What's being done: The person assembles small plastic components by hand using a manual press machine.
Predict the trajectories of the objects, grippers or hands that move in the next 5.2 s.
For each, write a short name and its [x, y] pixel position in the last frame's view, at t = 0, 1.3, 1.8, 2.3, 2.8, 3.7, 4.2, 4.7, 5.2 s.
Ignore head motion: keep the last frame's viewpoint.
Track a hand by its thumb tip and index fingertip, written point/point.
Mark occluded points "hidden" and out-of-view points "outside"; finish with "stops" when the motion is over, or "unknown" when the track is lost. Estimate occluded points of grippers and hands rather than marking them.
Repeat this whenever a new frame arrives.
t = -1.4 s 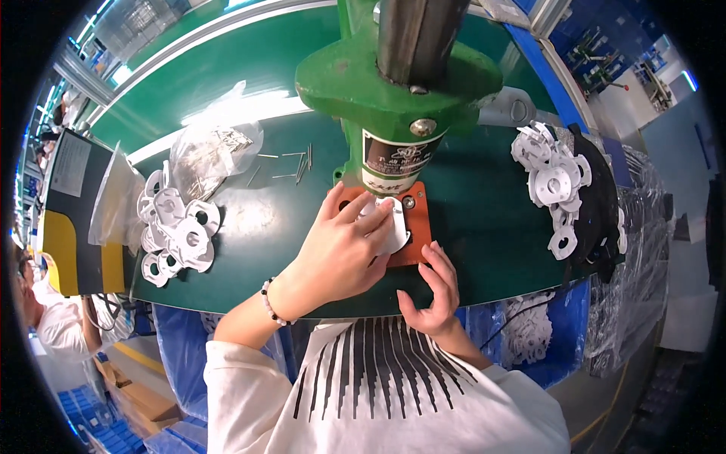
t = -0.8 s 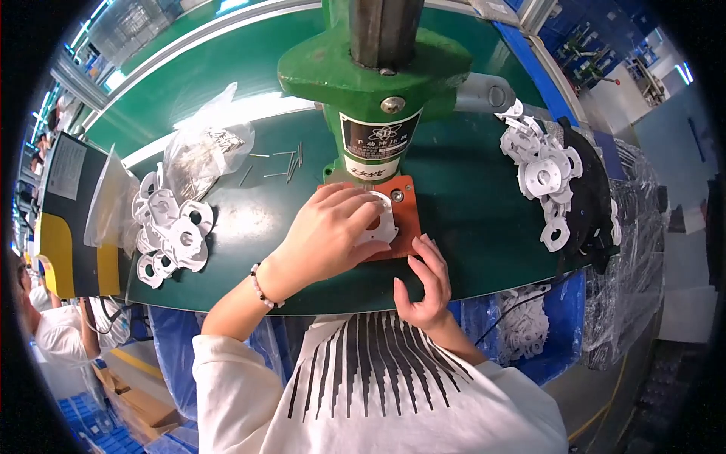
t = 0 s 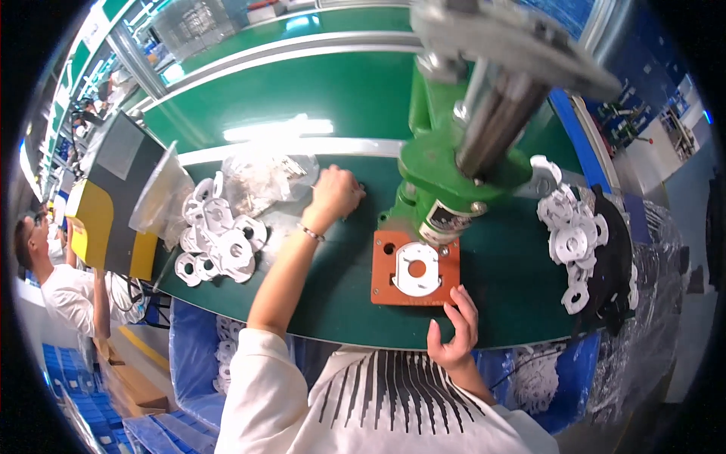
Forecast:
thin metal pin: [358, 186] [380, 276] [425, 336] [419, 326] [415, 243] [418, 241] hidden hidden hidden
left hand: [359, 191]/[351, 187] [375, 256]/[379, 252] [429, 321]/[429, 316] [418, 342]/[413, 326] [401, 245]/[401, 240] [412, 242]/[411, 237] [416, 259]/[417, 252] [374, 181]/[374, 165] [461, 108]/[458, 119]
right hand: [437, 321]/[448, 305] [438, 323]/[447, 313] [421, 337]/[425, 340] [418, 332]/[427, 328] [414, 308]/[422, 294] [418, 308]/[421, 293] [421, 313]/[424, 303] [425, 296]/[427, 285] [414, 303]/[416, 293]

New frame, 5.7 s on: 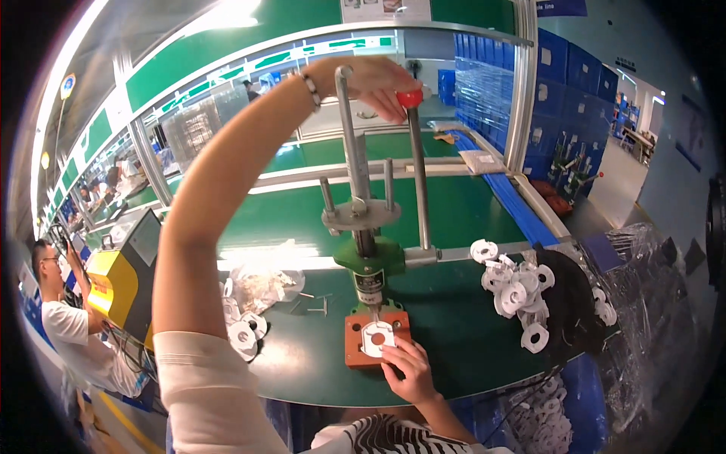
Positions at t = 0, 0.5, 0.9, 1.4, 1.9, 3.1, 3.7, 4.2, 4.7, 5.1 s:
white plastic ring plate: [378, 338] [377, 339] [377, 339] [377, 339] [377, 339] [377, 339] [377, 339] [377, 339] [377, 337] [365, 331]
press lever with red knob: [417, 170] [455, 212] [441, 322] [478, 317] [459, 315] [439, 314] [440, 168] [420, 207] stops
left hand: [422, 84]/[416, 87] [513, 190]/[461, 179] [448, 415]/[439, 404] [495, 403]/[495, 383] [522, 412]/[528, 397] [277, 288]/[255, 263] [332, 335]/[326, 315] [384, 366]/[375, 318] [383, 350]/[376, 316] [375, 345]/[366, 317]
right hand: [385, 364]/[384, 356] [389, 368]/[388, 358] [494, 420]/[506, 400] [436, 415]/[443, 382] [529, 423]/[539, 390] [497, 275]/[500, 235] [436, 108]/[445, 89] [482, 331]/[514, 271] [444, 354]/[465, 311] [444, 363]/[458, 327]

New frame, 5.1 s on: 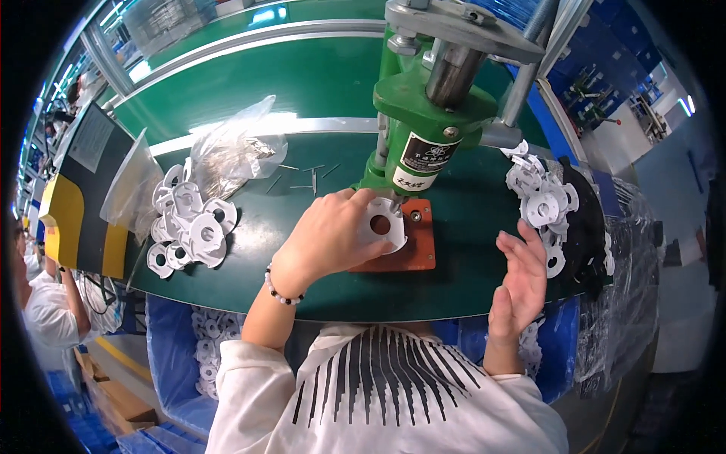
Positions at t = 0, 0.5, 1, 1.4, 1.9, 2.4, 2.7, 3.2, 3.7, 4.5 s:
white plastic ring plate: [380, 225] [379, 230] [222, 182] hidden hidden hidden hidden hidden hidden hidden
white plastic ring plate: [552, 262] [552, 262] [552, 262] [552, 262] [552, 262] [552, 262] [549, 265] [431, 255] [398, 236] [369, 245]
left hand: [388, 244]/[376, 201] [379, 241]/[391, 200] [239, 186]/[231, 165] [218, 196]/[191, 180] outside outside [381, 345]/[397, 330] [434, 306]/[422, 254] [377, 255]/[368, 225] [389, 272]/[368, 246]
right hand: [494, 288]/[515, 240] [485, 287]/[499, 248] [488, 279]/[498, 252] [507, 269]/[512, 253] [573, 266]/[575, 247] [533, 266]/[558, 251] [534, 269]/[556, 253] [425, 277]/[436, 227] [389, 268]/[409, 229] [410, 258]/[410, 244]

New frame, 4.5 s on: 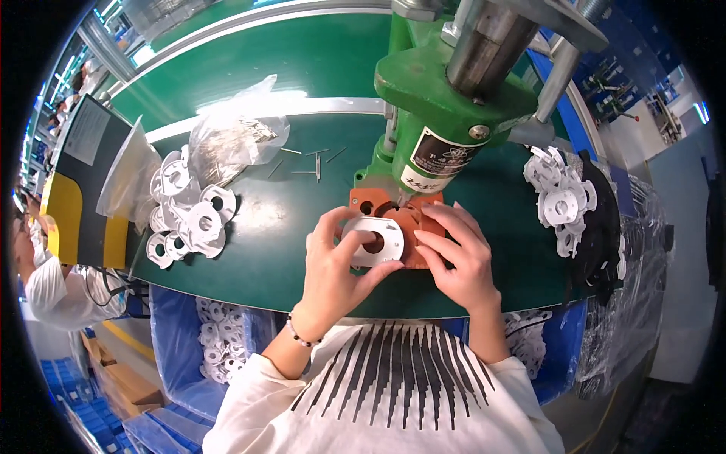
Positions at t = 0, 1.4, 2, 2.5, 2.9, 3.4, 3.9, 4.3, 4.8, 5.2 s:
white plastic ring plate: [373, 242] [398, 229] stops
small bunch of metal pins: [318, 166] [318, 166] [308, 168] [391, 271] [402, 293] [397, 278] [388, 198] [392, 201] stops
left hand: [394, 268]/[373, 241] [311, 219]/[305, 204] [305, 174]/[298, 173] [389, 283]/[379, 276] [385, 289]/[384, 285] [382, 298]/[393, 292] [375, 188]/[376, 179] [385, 202]/[381, 188] [389, 210]/[388, 198] [388, 206]/[383, 200]
right hand: [418, 254]/[419, 240] [403, 263]/[423, 208] [432, 285]/[448, 241] [393, 272]/[392, 264] [399, 287]/[391, 287] [401, 278]/[380, 288] [389, 288]/[389, 284] [392, 272]/[397, 263] [390, 273]/[395, 264] [394, 266]/[397, 259]

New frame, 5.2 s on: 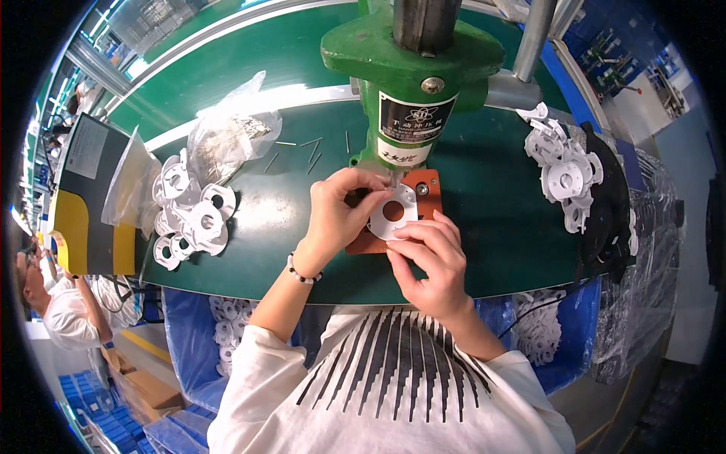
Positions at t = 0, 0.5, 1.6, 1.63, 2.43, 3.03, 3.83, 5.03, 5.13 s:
press lever with red knob: [534, 36] [534, 36] [534, 36] [534, 36] [534, 36] [534, 36] [534, 36] [534, 36] [449, 76]
small bunch of metal pins: [388, 185] [385, 184] [383, 172] [382, 171] [401, 174] [403, 178] hidden hidden hidden
left hand: [383, 190]/[378, 184] [373, 182]/[365, 182] [370, 173]/[364, 171] [368, 172]/[363, 169] [395, 179]/[391, 173] [398, 184]/[391, 179] [399, 190]/[396, 180] [425, 111]/[442, 90] [422, 109]/[431, 89]
right hand: [393, 251]/[395, 242] [395, 186]/[405, 184] [393, 178]/[406, 176] [392, 178]/[405, 175] [402, 173]/[410, 161] [440, 227]/[455, 198] [436, 233]/[450, 202] [439, 238]/[474, 200] [438, 240]/[472, 204]

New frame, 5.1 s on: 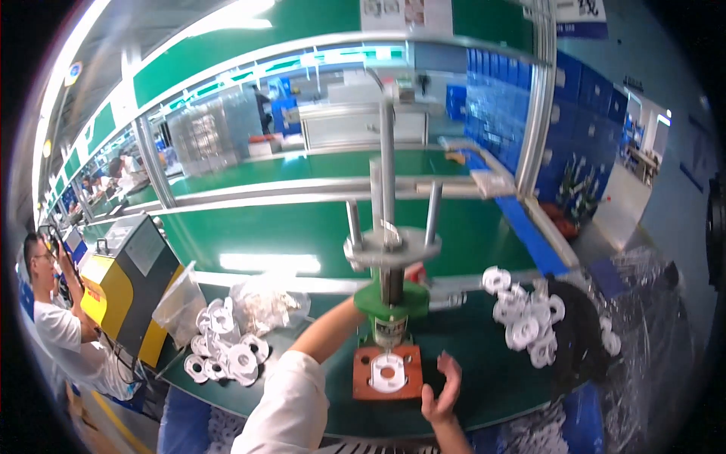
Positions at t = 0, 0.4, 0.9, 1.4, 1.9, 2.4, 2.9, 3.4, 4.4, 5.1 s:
press lever with red knob: [420, 279] [433, 211] [454, 193] [499, 234] [486, 422] [449, 355] [469, 369] [528, 304] [412, 278] [411, 268]
left hand: [411, 294]/[419, 277] [424, 133]/[423, 165] [495, 66]/[465, 117] [582, 159]/[491, 152] [523, 426]/[517, 398] [472, 426]/[467, 421] outside outside/[469, 434] [355, 431]/[354, 420] [374, 369]/[369, 343]
right hand: [419, 388]/[443, 361] [414, 386]/[437, 361] [413, 392]/[433, 365] [413, 397]/[427, 373] [589, 398]/[625, 367] [608, 446]/[639, 415] [571, 438]/[555, 398] [654, 402]/[612, 292] [416, 255]/[411, 258] [450, 319]/[449, 312]

